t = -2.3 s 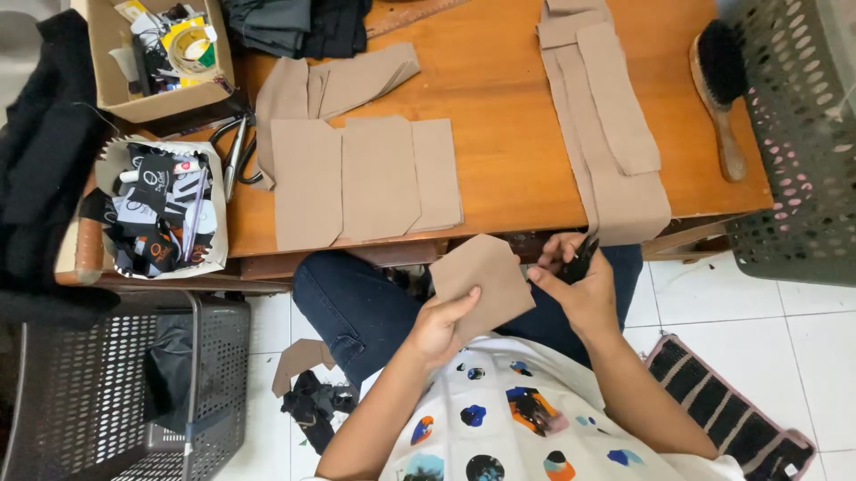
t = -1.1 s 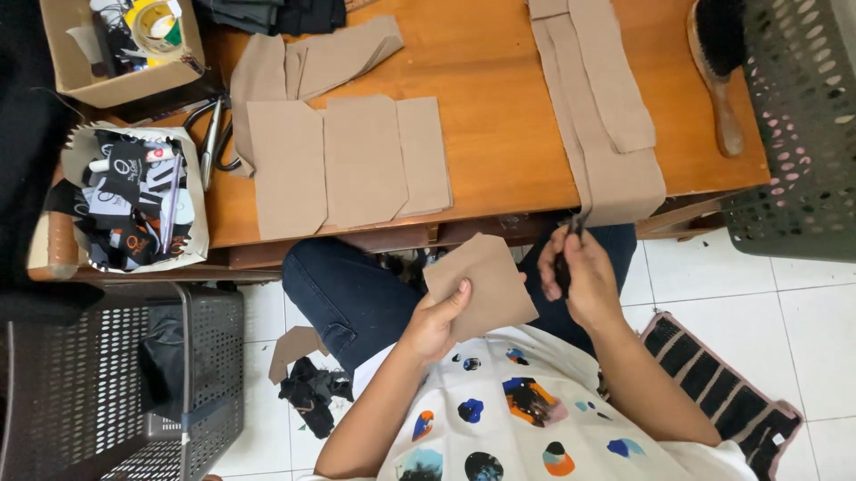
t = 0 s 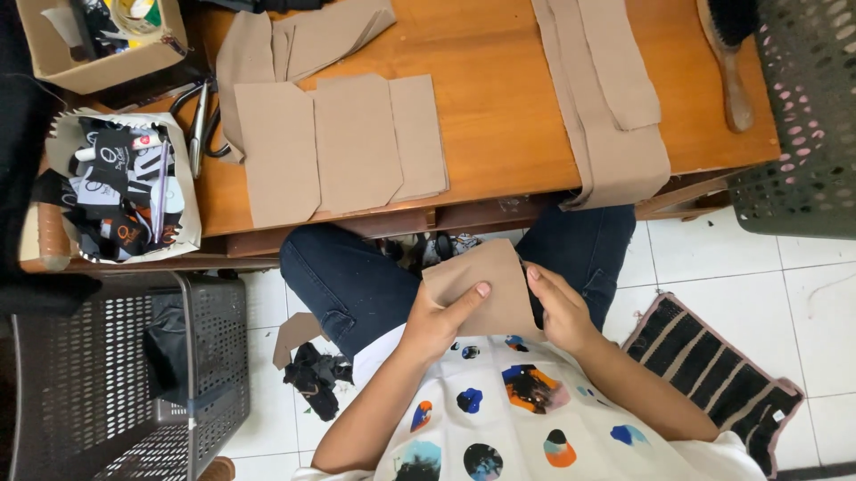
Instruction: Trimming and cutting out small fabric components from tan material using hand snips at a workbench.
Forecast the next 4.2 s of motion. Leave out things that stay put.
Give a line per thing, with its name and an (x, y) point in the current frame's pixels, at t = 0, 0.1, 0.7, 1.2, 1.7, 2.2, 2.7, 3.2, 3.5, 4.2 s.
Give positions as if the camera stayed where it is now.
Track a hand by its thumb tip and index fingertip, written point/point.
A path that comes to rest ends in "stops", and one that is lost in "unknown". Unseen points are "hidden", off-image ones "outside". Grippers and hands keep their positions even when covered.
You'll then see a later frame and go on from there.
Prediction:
tan fabric piece with clipped corners: (481, 289) (481, 288) (480, 287) (481, 286) (482, 285) (481, 285) (478, 286) (478, 289) (470, 311) (477, 297)
left hand: (490, 283)/(490, 270) (487, 282)/(488, 269) (488, 277)/(489, 270) (488, 277)/(487, 261) (491, 287)/(486, 263) (491, 289)/(487, 265) (491, 290)/(486, 265) (494, 292)/(490, 267) (492, 291)/(494, 282) (490, 315)/(489, 288)
right hand: (523, 278)/(503, 261) (525, 279)/(505, 264) (519, 279)/(498, 272) (526, 269)/(499, 273) (533, 260)/(521, 296) (536, 260)/(519, 297) (532, 261)/(519, 294) (533, 263)/(525, 292) (527, 270)/(525, 308) (509, 304)/(514, 303)

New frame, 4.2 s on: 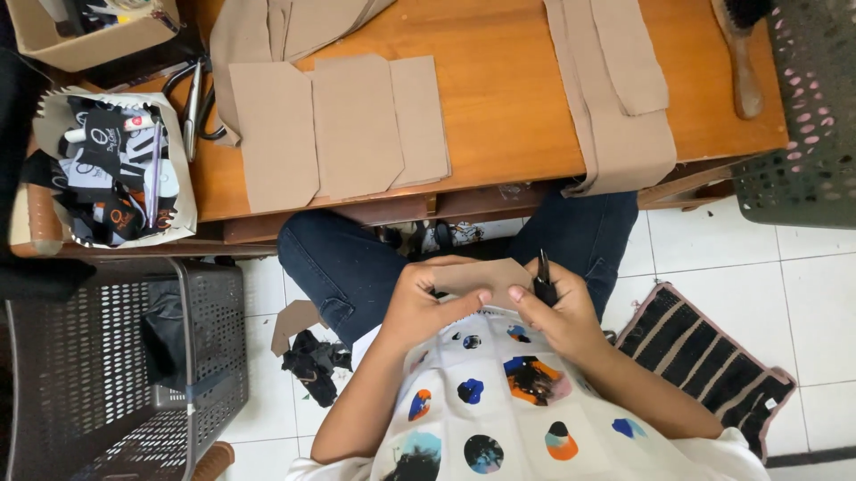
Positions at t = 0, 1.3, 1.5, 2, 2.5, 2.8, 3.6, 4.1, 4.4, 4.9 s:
tan fabric piece with clipped corners: (479, 283) (471, 295) (472, 294) (475, 297) (475, 297) (477, 297) (476, 303) stops
black thread snips: (544, 279) (520, 308) stops
left hand: (492, 300)/(492, 273) (491, 269)/(487, 264) (491, 266)/(487, 264) (487, 270)/(481, 264) (490, 273)/(485, 265) (487, 271)/(481, 259) (491, 281)/(480, 266) stops
right hand: (510, 290)/(515, 289) (519, 282)/(512, 321) (516, 283)/(513, 322) (518, 277)/(512, 317) (518, 277)/(517, 319) stops

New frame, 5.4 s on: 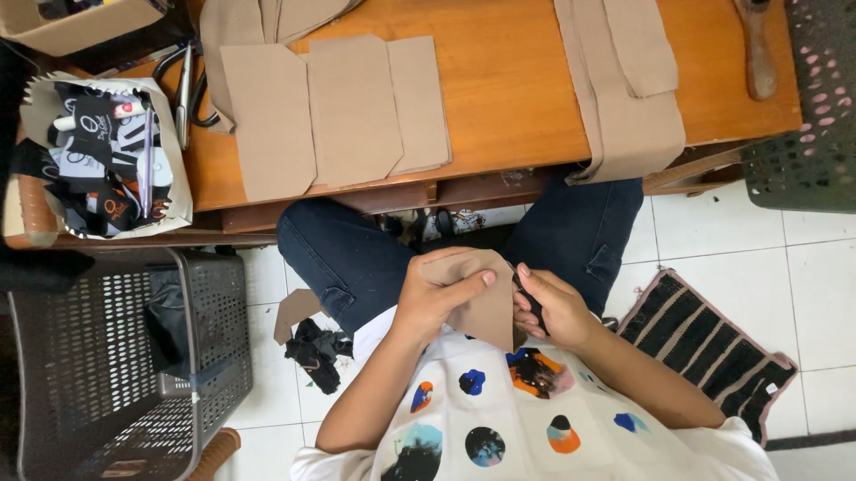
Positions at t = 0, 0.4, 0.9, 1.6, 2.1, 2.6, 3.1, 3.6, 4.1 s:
black thread snips: (530, 299) (530, 301) (530, 301) (529, 303) (530, 303) (529, 302) (529, 298) (536, 281) (529, 287)
left hand: (496, 276)/(488, 257) (500, 278)/(491, 254) (501, 279)/(492, 261) (504, 284)/(497, 262) (505, 289)/(498, 264) (506, 288)/(501, 266) (503, 290)/(500, 257) (502, 294)/(499, 271) (464, 256)/(480, 258)
right hand: (519, 263)/(524, 309) (519, 265)/(524, 311) (520, 267)/(525, 312) (519, 266)/(524, 313) (519, 265)/(524, 312) (518, 272)/(525, 317) (522, 268)/(526, 314) (502, 287)/(504, 288) (496, 288)/(508, 296)

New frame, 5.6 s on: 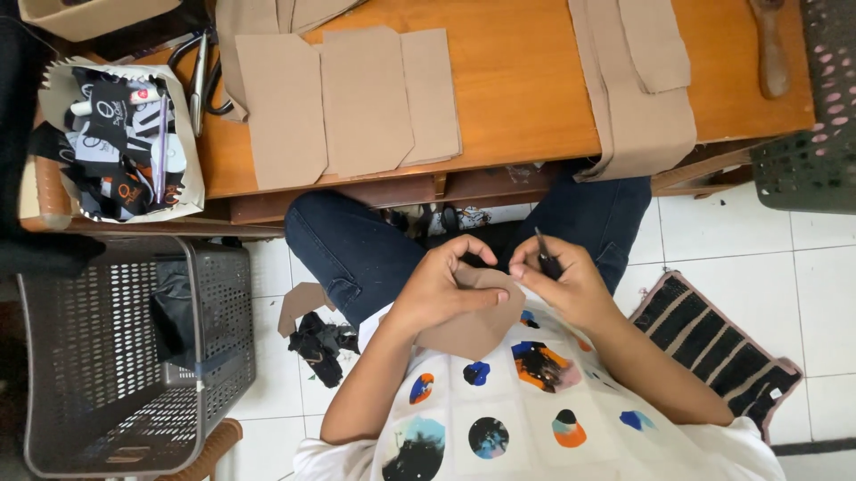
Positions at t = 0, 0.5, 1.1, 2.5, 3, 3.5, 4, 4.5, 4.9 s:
left hand: (499, 301)/(495, 268) (504, 298)/(497, 270) (509, 303)/(503, 267) (511, 307)/(514, 244) (515, 310)/(516, 233) (514, 309)/(509, 229) (510, 305)/(508, 228) (502, 300)/(500, 226) (501, 300)/(495, 228)
right hand: (511, 269)/(511, 261) (513, 258)/(511, 252) (498, 274)/(498, 260) (507, 278)/(506, 271) (511, 263)/(510, 257) (524, 254)/(520, 250) (512, 268)/(509, 263) (516, 276)/(515, 268) (524, 269)/(521, 263)

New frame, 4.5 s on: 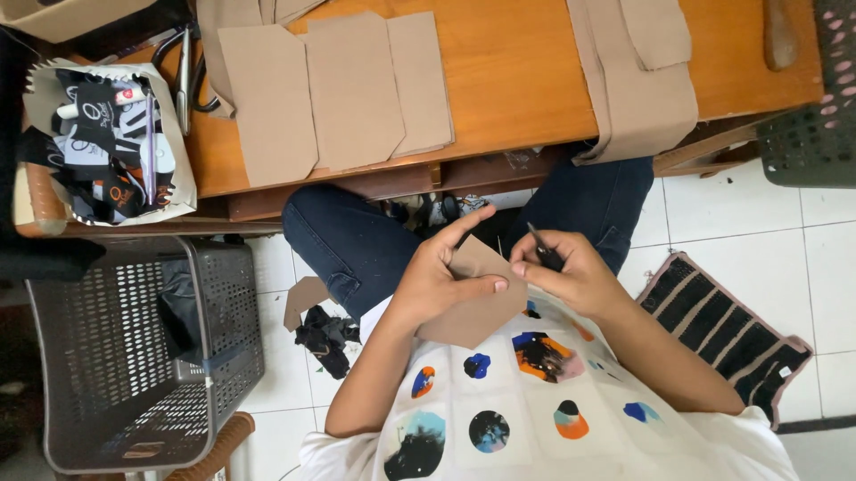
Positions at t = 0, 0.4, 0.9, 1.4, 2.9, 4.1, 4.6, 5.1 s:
black thread snips: (547, 253) (552, 247) (560, 239) (544, 254) (644, 196) (535, 292) stops
left hand: (497, 291)/(493, 216) (496, 290)/(488, 218) (495, 287)/(488, 217) (502, 285)/(494, 211) (497, 274)/(494, 250) (492, 281)/(474, 257) (493, 279)/(479, 251) (492, 278)/(482, 247)
right hand: (511, 266)/(510, 258) (519, 258)/(515, 252) (529, 252)/(526, 243) (508, 271)/(507, 262) (614, 189)/(606, 193) (519, 264)/(528, 302) stops

